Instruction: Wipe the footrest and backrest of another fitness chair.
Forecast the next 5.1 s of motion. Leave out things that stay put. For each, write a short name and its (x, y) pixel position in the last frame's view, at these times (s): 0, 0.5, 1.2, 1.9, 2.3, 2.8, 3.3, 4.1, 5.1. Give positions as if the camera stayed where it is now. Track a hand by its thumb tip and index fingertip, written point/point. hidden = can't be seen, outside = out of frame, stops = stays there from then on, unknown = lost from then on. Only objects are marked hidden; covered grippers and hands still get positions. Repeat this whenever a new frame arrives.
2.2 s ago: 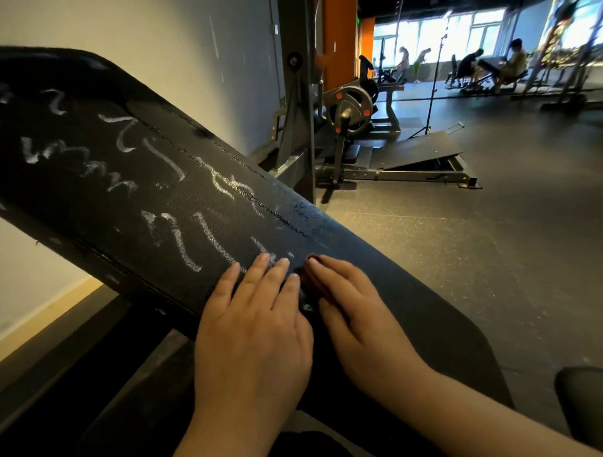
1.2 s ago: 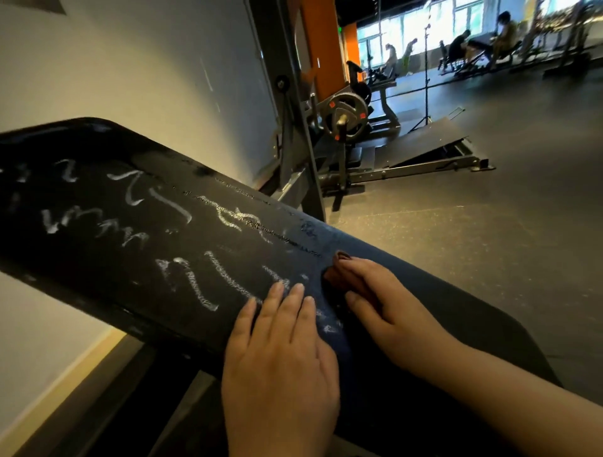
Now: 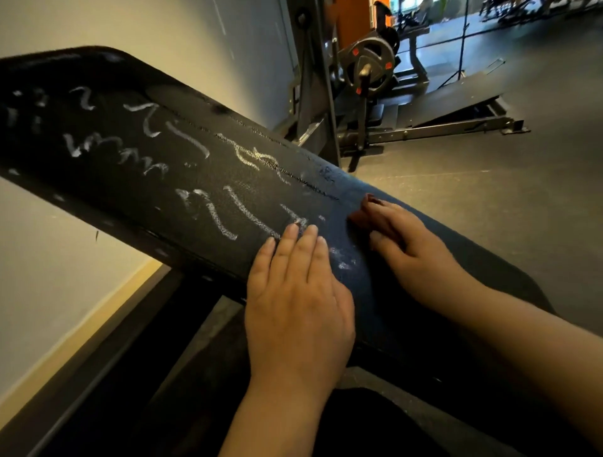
dark red cloth: (366, 215) (350, 246) (337, 243) (348, 238) (355, 225) (324, 213) (304, 234) (323, 224) (337, 230)
left hand: (331, 273)/(315, 245) (327, 285)/(309, 248) (328, 285)/(306, 250) (331, 298)/(311, 264) (332, 328)/(325, 287) (304, 265)/(295, 234) (303, 269)/(285, 238) stops
right hand: (371, 239)/(361, 198) (362, 274)/(335, 244) (356, 269)/(327, 242) (363, 261)/(339, 225) (364, 246)/(345, 206) (341, 247)/(315, 206) (329, 265)/(294, 227) (330, 243)/(308, 216) (351, 250)/(325, 225)

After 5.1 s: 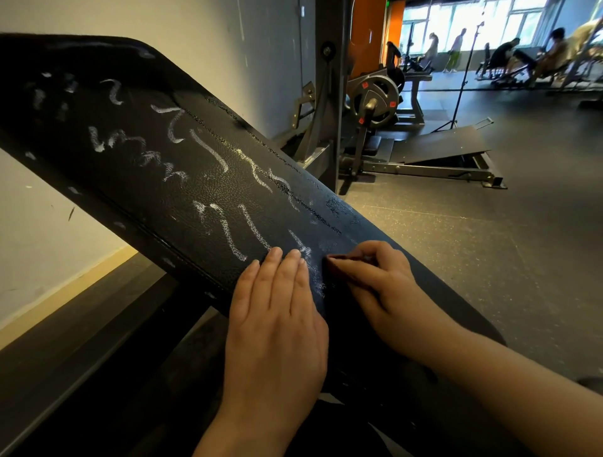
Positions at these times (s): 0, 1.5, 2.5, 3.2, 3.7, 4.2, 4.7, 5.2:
dark red cloth: (339, 264) (311, 280) (329, 223) (345, 200) (319, 200) (310, 229) (313, 238) (307, 238)
left hand: (309, 300)/(292, 267) (315, 323)/(288, 264) (321, 274)/(307, 256) (318, 280)/(302, 258) (319, 281)/(303, 258) (319, 282)/(303, 260) (308, 283)/(296, 250) (353, 318)/(321, 267)
right hand: (349, 285)/(328, 257) (336, 301)/(297, 265) (336, 239)/(327, 205) (352, 210)/(343, 186) (327, 213)/(314, 186) (327, 253)/(301, 222) (335, 261)/(307, 230) (361, 239)/(337, 221)

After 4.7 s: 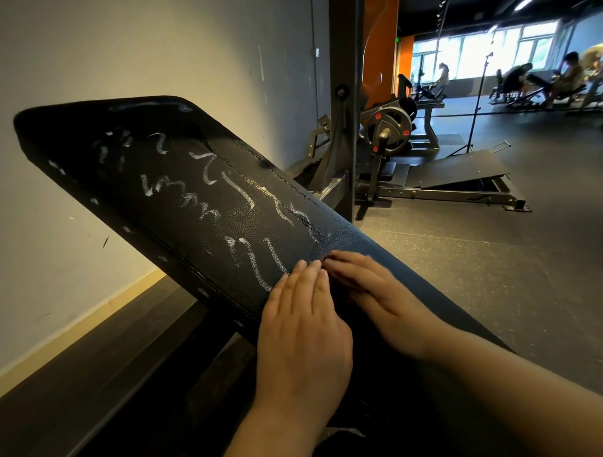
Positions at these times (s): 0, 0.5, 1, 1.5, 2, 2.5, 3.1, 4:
dark red cloth: (332, 269) (327, 269) (364, 287) (367, 278) (327, 247) (359, 276) (334, 251) (350, 267)
left hand: (329, 312)/(316, 280) (373, 348)/(340, 296) (356, 358)/(365, 322) (350, 300)/(363, 268) (323, 269)/(329, 228) (349, 325)/(356, 291) (325, 274)/(331, 234) (339, 295)/(350, 271)
right hand: (354, 290)/(326, 261) (378, 271)/(355, 253) (388, 286)/(370, 259) (393, 286)/(375, 258) (390, 285)/(374, 259) (366, 298)/(362, 260) (377, 309)/(367, 272) (380, 312)/(369, 274)

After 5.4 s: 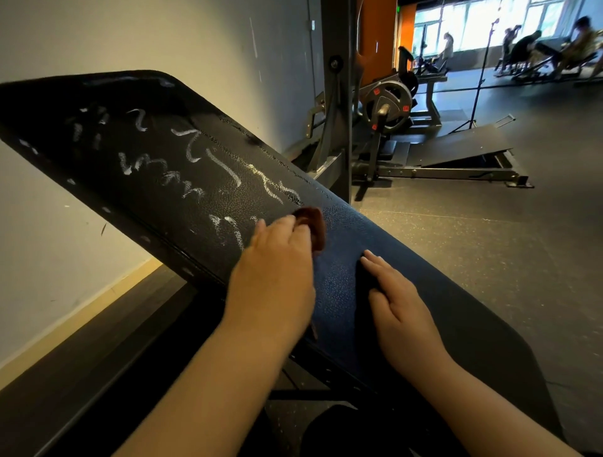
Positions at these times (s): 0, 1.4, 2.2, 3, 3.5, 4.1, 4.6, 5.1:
dark red cloth: (312, 227) (359, 277) (351, 266) (334, 266) (363, 244) (342, 249) (328, 242) (333, 211)
left hand: (300, 256)/(304, 222) (331, 320)/(352, 296) (352, 312)/(352, 283) (320, 298)/(329, 272) (315, 300)/(329, 277) (314, 299)/(323, 284) (296, 286)/(308, 276) (300, 296)/(315, 281)
right hand: (373, 289)/(360, 252) (373, 291)/(359, 258) (370, 304)/(357, 270) (340, 296)/(340, 251) (376, 267)/(367, 225) (353, 277)/(347, 225) (343, 277)/(323, 238) (349, 235)/(330, 199)

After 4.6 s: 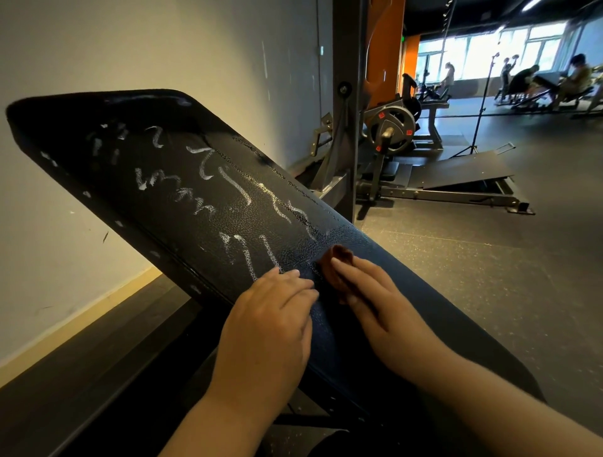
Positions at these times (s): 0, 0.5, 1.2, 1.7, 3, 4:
dark red cloth: (335, 265) (340, 233) (309, 242) (326, 251) (284, 255) (251, 260)
left hand: (303, 309)/(314, 298) (306, 318)/(321, 303) (306, 319)/(323, 305) (306, 331)/(320, 316) (252, 321)/(266, 296) (229, 297)/(240, 266)
right hand: (349, 301)/(330, 260) (355, 257)/(337, 221) (319, 264)/(304, 240) (339, 272)/(322, 244) (299, 284)/(280, 246) (264, 287)/(241, 245)

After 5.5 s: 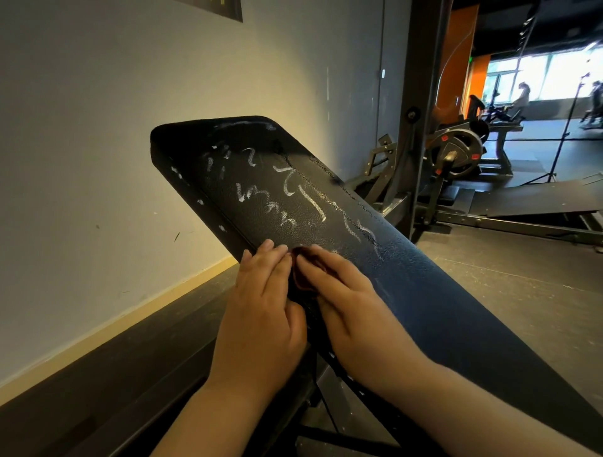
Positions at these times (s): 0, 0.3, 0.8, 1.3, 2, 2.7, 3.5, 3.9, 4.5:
dark red cloth: (304, 269) (322, 256) (309, 261) (332, 246) (379, 288) (378, 282) (376, 282) (367, 280) (327, 246)
left hand: (289, 294)/(290, 254) (291, 298)/(292, 257) (340, 294)/(317, 231) (324, 252)/(325, 207) (363, 329)/(374, 288) (372, 306)/(366, 286) (362, 314)/(368, 284) (350, 297)/(362, 268) (313, 253)/(319, 223)
right hand: (318, 293)/(295, 254) (330, 279)/(316, 241) (324, 267)/(309, 237) (379, 286)/(362, 256) (395, 286)/(377, 256) (395, 288)/(374, 259) (387, 291)/(374, 262) stops

